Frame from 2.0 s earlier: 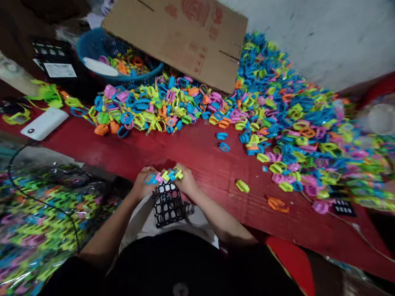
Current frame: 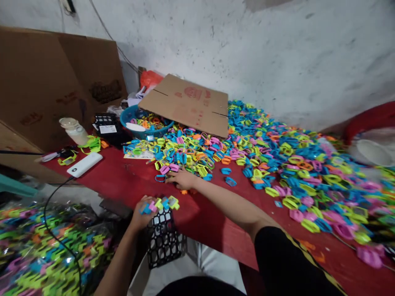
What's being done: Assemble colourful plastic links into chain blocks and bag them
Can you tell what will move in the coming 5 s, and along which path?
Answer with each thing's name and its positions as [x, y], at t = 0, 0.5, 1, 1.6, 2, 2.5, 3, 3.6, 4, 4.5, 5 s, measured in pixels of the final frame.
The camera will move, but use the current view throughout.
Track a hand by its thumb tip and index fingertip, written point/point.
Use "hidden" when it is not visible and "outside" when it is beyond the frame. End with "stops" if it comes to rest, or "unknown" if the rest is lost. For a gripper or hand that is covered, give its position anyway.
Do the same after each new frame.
black grid holder: [164, 237] [180, 214] [188, 218] [187, 217] [187, 215] [184, 218] [188, 213] [189, 211] [188, 211] [191, 212] [194, 216]
blue plastic link: hidden [188, 187] [198, 187] [185, 200] [178, 198] [178, 198] [177, 197] [179, 195] [177, 195] [178, 195] [187, 197]
pink plastic link: hidden hidden hidden [198, 185] [198, 185] [201, 182] [190, 208] [183, 203] [180, 205] [181, 204] [191, 207]
orange plastic link: hidden hidden [218, 195] [218, 195] [218, 195] [218, 195] [218, 195] [218, 195] [218, 195] [216, 195] [210, 196]
left hand: [159, 208]/[154, 208] [163, 207]/[157, 200] [167, 229]/[171, 210] [174, 208]/[172, 207] [168, 209]/[168, 210] [169, 206]/[168, 209] [168, 206]/[169, 208] [169, 206]/[170, 208] [170, 207]/[167, 209] [169, 213]/[165, 212] [178, 213]/[176, 220]
right hand: [176, 186]/[165, 183] [203, 190]/[196, 185] [197, 190]/[196, 191] [178, 202]/[181, 203] [178, 207]/[176, 201] [191, 190]/[194, 193] [178, 210]/[182, 211] [178, 209]/[178, 210] [177, 212]/[178, 210] [223, 193]/[217, 189] [204, 204]/[201, 206]

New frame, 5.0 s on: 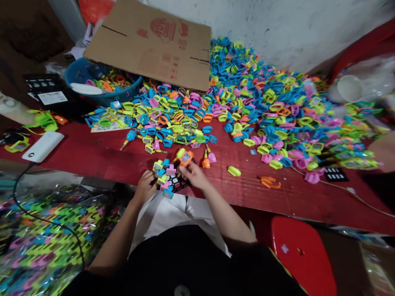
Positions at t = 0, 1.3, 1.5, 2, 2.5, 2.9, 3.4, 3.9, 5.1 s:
black grid holder: [175, 178] [171, 169] [175, 164] [180, 162] [181, 161] [181, 163] [179, 161] [180, 162] [177, 174]
pink plastic link: [171, 170] [164, 162] [166, 161] [170, 159] hidden hidden hidden hidden hidden
orange plastic link: [186, 158] [170, 167] [173, 164] [175, 164] hidden hidden hidden hidden hidden
yellow plastic link: [181, 153] [177, 152] [180, 148] [192, 166] [183, 168] [184, 172] [185, 172] [185, 170] [177, 176]
orange plastic link: [206, 163] [206, 163] [206, 163] [206, 163] [206, 163] [206, 163] [216, 165] [186, 174] [171, 184]
pink plastic link: [212, 157] [212, 157] [212, 157] [212, 157] [212, 157] [212, 157] [212, 157] [212, 157] [205, 172]
left hand: [159, 178]/[158, 185] [152, 176]/[152, 180] [155, 179]/[157, 178] [164, 175]/[164, 181] [166, 175]/[162, 182] [166, 175]/[162, 181] [165, 175]/[163, 178] [166, 175]/[162, 178] [160, 180]/[160, 178]
right hand: [180, 166]/[179, 168] [168, 157]/[168, 159] [174, 155]/[175, 154] [178, 171]/[181, 169] [175, 178]/[173, 172] [208, 157]/[203, 155] [201, 164]/[204, 162] [180, 177]/[183, 178] [197, 176]/[204, 179]

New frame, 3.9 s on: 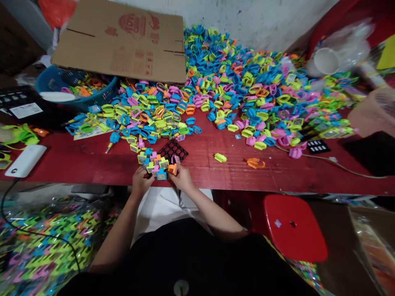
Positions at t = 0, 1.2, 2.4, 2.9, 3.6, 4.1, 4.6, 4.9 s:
black grid holder: [167, 158] [166, 170] stops
yellow plastic link: [164, 164] [157, 170] hidden hidden hidden hidden hidden hidden
orange plastic link: [173, 169] [160, 180] stops
pink plastic link: [176, 160] [191, 163] [157, 157] [158, 157] [158, 157] [158, 155] [157, 156] hidden
green plastic link: hidden hidden hidden [174, 145] [171, 164] [163, 161] stops
green plastic link: hidden hidden hidden hidden hidden [180, 134] [182, 139] [174, 169]
left hand: [154, 173]/[151, 176] [148, 178]/[148, 177] stops
right hand: [167, 172]/[170, 173] [184, 169]/[191, 170] [170, 138]/[169, 135] [168, 146]/[172, 146] [158, 166]/[166, 169] [160, 170]/[159, 166] [175, 148]/[178, 152] [164, 174]/[166, 174]

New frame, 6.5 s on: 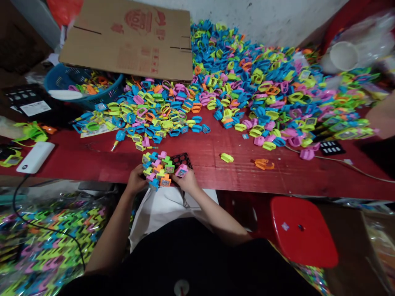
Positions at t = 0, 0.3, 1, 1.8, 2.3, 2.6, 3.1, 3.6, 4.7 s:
pink plastic link: [181, 171] [173, 173] [171, 170] [171, 168] [170, 168] [170, 167] hidden hidden hidden
yellow plastic link: hidden hidden hidden [194, 167] [176, 173] [174, 172] [174, 169] [173, 175] [171, 183]
blue plastic link: hidden hidden hidden [199, 155] [199, 155] [199, 155] [199, 155] [199, 155] [184, 158]
right hand: [172, 175]/[176, 177] [169, 177]/[165, 175] [171, 137]/[170, 131] [176, 172]/[181, 170] [171, 177]/[169, 178] [169, 176]/[167, 173] [171, 175]/[167, 172] [180, 163]/[177, 159] [175, 161]/[178, 161]

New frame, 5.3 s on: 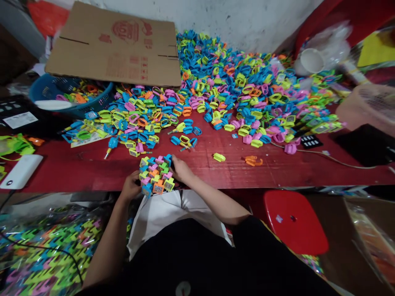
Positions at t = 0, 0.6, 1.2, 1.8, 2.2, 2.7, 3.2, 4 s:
black grid holder: [164, 176] [167, 176] [167, 177] [166, 175] [168, 174] [168, 173] [169, 173] [172, 172]
orange plastic link: [159, 187] [158, 188] [166, 190] [168, 192] [168, 192] [168, 192] [168, 191] [168, 189]
yellow plastic link: [169, 185] [169, 185] [176, 184] [176, 185] [177, 186] [177, 186] [177, 184] [176, 181]
yellow plastic link: [185, 141] [185, 141] [183, 164] [175, 166] [176, 167] [176, 165] hidden hidden
blue plastic link: [175, 141] [175, 141] [175, 141] [175, 141] [182, 145] [203, 163] [189, 158] [186, 153]
left hand: [151, 184]/[146, 183] [150, 185]/[146, 184] [148, 186]/[142, 185] [155, 177]/[156, 170] [155, 176]/[155, 172] [158, 174]/[157, 170] unknown
right hand: [169, 167]/[166, 161] [191, 149]/[189, 149] [170, 169]/[173, 170] [173, 171]/[171, 168] [179, 156]/[180, 155] [175, 174]/[178, 176] [174, 174]/[173, 171] [193, 153]/[196, 147]

